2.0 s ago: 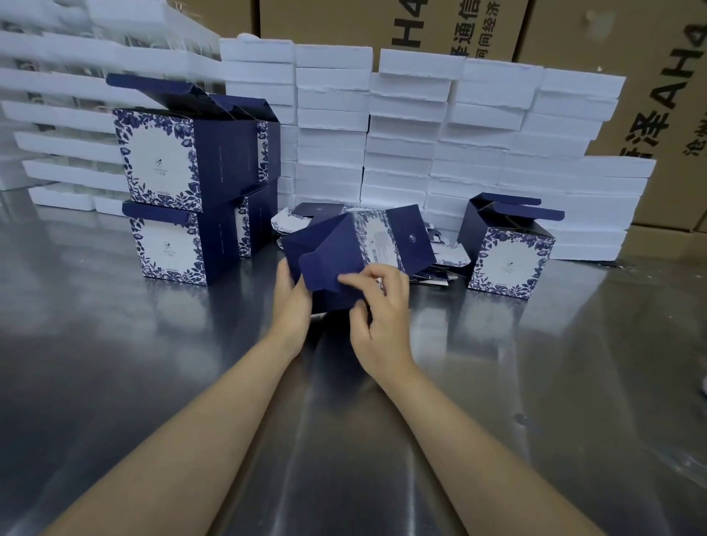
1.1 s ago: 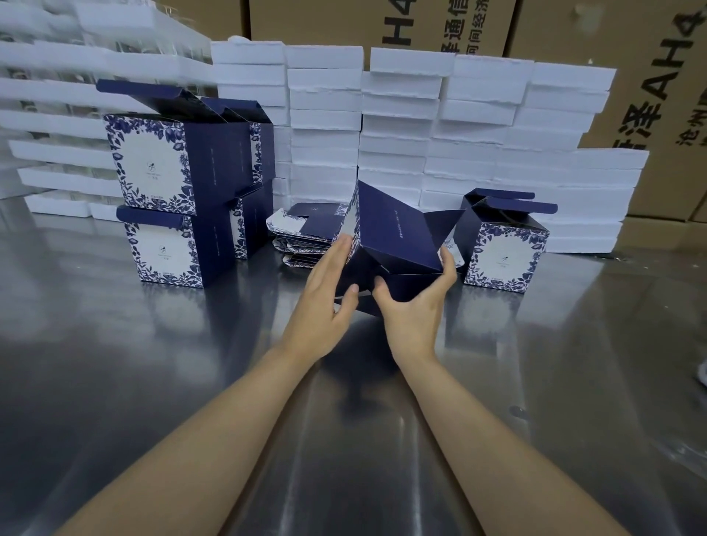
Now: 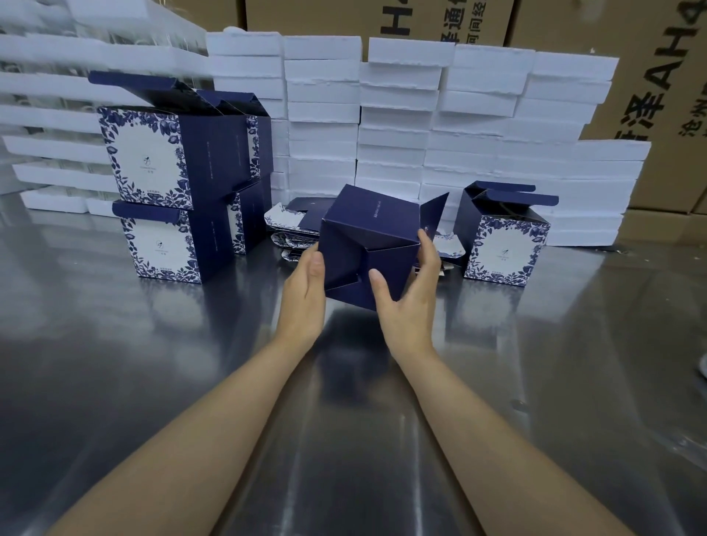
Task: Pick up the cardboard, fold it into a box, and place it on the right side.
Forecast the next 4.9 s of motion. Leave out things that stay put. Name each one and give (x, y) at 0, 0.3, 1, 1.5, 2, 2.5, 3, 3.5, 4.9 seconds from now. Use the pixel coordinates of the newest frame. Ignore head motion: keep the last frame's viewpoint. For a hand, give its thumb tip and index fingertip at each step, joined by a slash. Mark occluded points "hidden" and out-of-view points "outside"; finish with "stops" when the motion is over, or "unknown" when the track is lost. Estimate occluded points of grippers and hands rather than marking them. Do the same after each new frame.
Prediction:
navy floral cardboard box: (370, 248) (377, 247) (343, 274) (336, 261) (356, 269) (368, 288) (365, 302) (375, 309) (376, 292)
left hand: (318, 253)/(336, 244) (324, 252)/(337, 244) (286, 265)/(293, 256) (323, 252)/(303, 240) (287, 247)/(294, 248) (339, 255)/(347, 252) (300, 224)/(317, 269) (316, 241)/(342, 276) (368, 287)/(348, 251)
right hand: (376, 267)/(423, 229) (382, 272)/(420, 244) (398, 294)/(387, 267) (382, 271)/(394, 241) (427, 270)/(426, 248) (406, 262)/(393, 248) (412, 257)/(402, 228) (419, 253)/(427, 264) (395, 290)/(401, 231)

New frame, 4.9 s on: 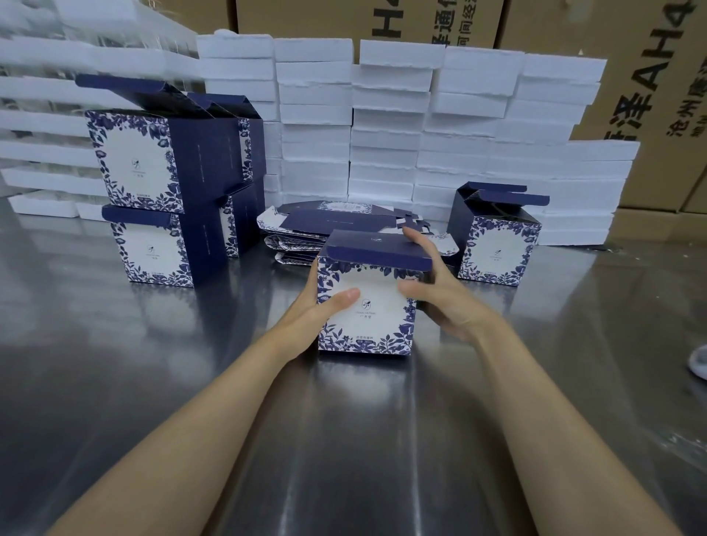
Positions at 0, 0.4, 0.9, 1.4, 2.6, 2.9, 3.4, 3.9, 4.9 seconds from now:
navy floral cardboard box: (369, 294) (364, 292) (353, 288) (368, 291) (376, 292) (373, 293) (361, 290) stops
left hand: (361, 289)/(341, 253) (358, 291)/(342, 255) (344, 283)/(331, 257) (360, 296)/(336, 252) (355, 272)/(321, 221) (339, 246)/(334, 219) (332, 245)/(336, 255) (328, 242)/(330, 253) (324, 239)/(328, 240)
right hand: (387, 292)/(393, 233) (374, 294)/(395, 234) (369, 344)/(395, 262) (379, 268)/(424, 210) (401, 219)/(401, 217) (395, 228)/(394, 227) (361, 242)/(361, 243) (349, 242)/(351, 245) (391, 230)/(388, 234)

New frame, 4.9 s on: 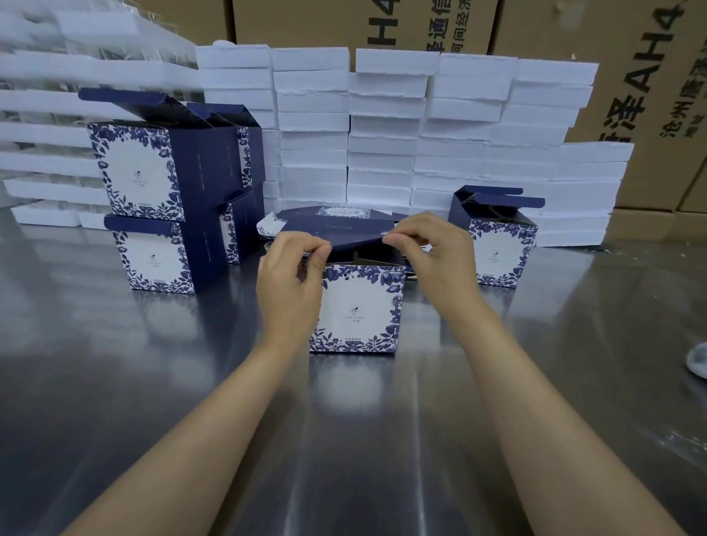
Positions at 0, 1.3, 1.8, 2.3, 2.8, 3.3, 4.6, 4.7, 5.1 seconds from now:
navy floral cardboard box: (357, 295) (377, 294) (353, 302) (360, 302) (377, 301) (379, 298) (381, 309) (382, 310) (382, 296)
left hand: (322, 245)/(326, 246) (354, 278)/(348, 259) (313, 240)/(330, 239) (338, 264)/(343, 240) (366, 284)/(356, 248) (387, 293)/(342, 243) (410, 304)/(325, 241) (416, 305)/(344, 246) (424, 313)/(353, 249)
right hand: (387, 235)/(385, 239) (416, 247)/(404, 237) (389, 264)/(385, 234) (409, 250)/(395, 237) (391, 245)/(374, 243) (365, 263)/(364, 279) (332, 269)/(327, 253) (337, 261)/(330, 264) (377, 241)/(364, 219)

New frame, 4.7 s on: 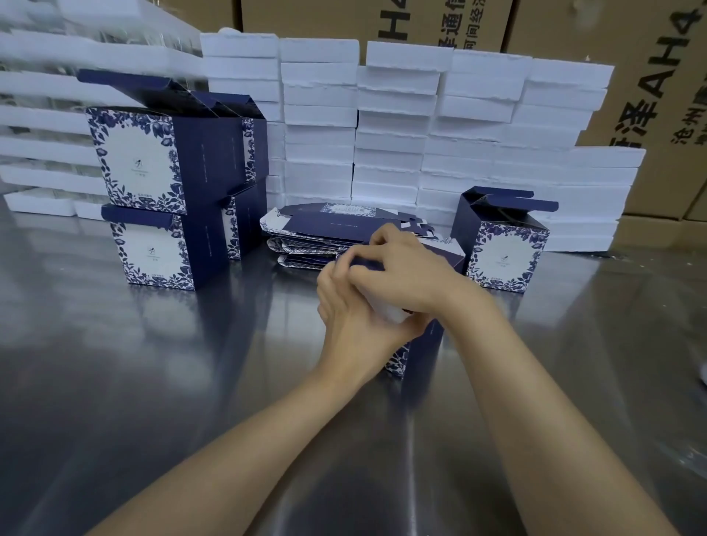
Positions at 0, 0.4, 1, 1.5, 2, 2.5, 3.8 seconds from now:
navy floral cardboard box: (394, 315) (394, 299) (401, 275) (531, 276) (543, 276) stops
left hand: (429, 310)/(354, 245) (437, 318)/(363, 249) (400, 291)/(375, 251) (502, 300)/(504, 248) (499, 302)/(517, 249) (331, 294)/(346, 283) (367, 300)/(368, 309)
right hand: (347, 262)/(339, 264) (390, 242)/(376, 218) (416, 267)/(421, 249) (572, 257)/(572, 256) (577, 267)/(588, 273) (502, 307)/(529, 286) (384, 285)/(391, 248)

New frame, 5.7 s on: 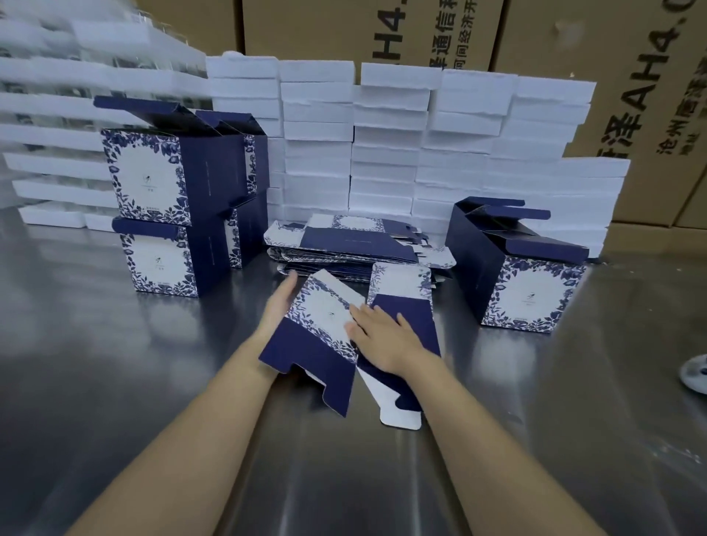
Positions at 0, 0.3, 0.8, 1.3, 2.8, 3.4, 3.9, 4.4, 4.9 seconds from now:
navy floral cardboard box: (359, 337) (355, 343) (363, 344) (362, 343) (397, 298) (366, 284) (378, 295) (382, 271) (371, 296)
left hand: (303, 275)/(312, 284) (319, 318)/(332, 296) (349, 321)/(324, 299) (330, 319)/(293, 300) (406, 338)/(381, 246) (363, 285)/(315, 243) (363, 300)/(341, 224) (376, 293)/(356, 226) (328, 270)/(329, 305)
right hand: (350, 323)/(350, 303) (355, 325)/(351, 305) (376, 323)/(373, 297) (387, 319)/(402, 295) (429, 295)/(409, 293) (403, 276)/(380, 272) (434, 257)/(401, 258) (359, 211)/(361, 219) (392, 206)/(378, 222)

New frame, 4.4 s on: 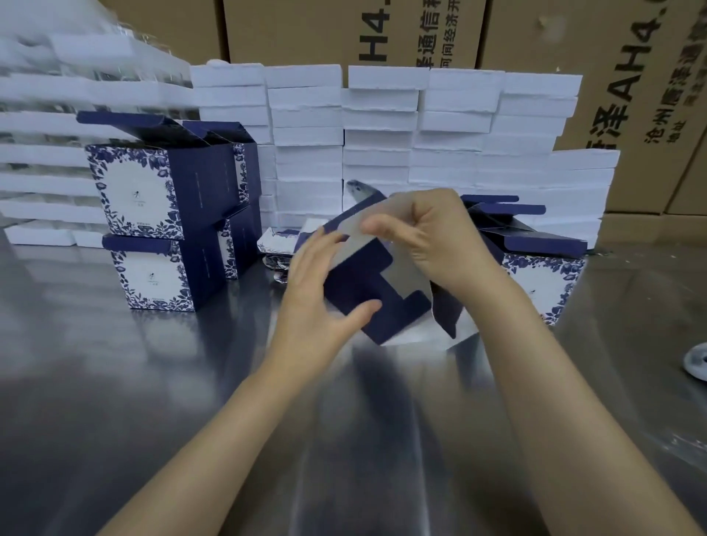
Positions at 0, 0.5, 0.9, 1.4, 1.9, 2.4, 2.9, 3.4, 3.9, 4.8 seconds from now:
navy floral cardboard box: (381, 276) (371, 302) (351, 291) (379, 288) (383, 288) (387, 278) (384, 273) (386, 272) (388, 273) (362, 295)
left hand: (377, 300)/(354, 232) (326, 278)/(330, 313) (303, 283)/(307, 281) (358, 310)/(364, 265) (340, 335)/(375, 277) (341, 325)/(365, 271) (340, 320)/(352, 265) (345, 315)/(351, 263) (347, 315)/(358, 266) (327, 300)/(335, 288)
right hand: (356, 217)/(359, 227) (390, 210)/(376, 227) (368, 315)/(351, 251) (396, 219)/(404, 249) (397, 228)/(398, 247) (415, 259)/(394, 226) (385, 274)/(384, 217) (366, 278)/(373, 211) (382, 272)/(379, 215) (392, 261)/(390, 265)

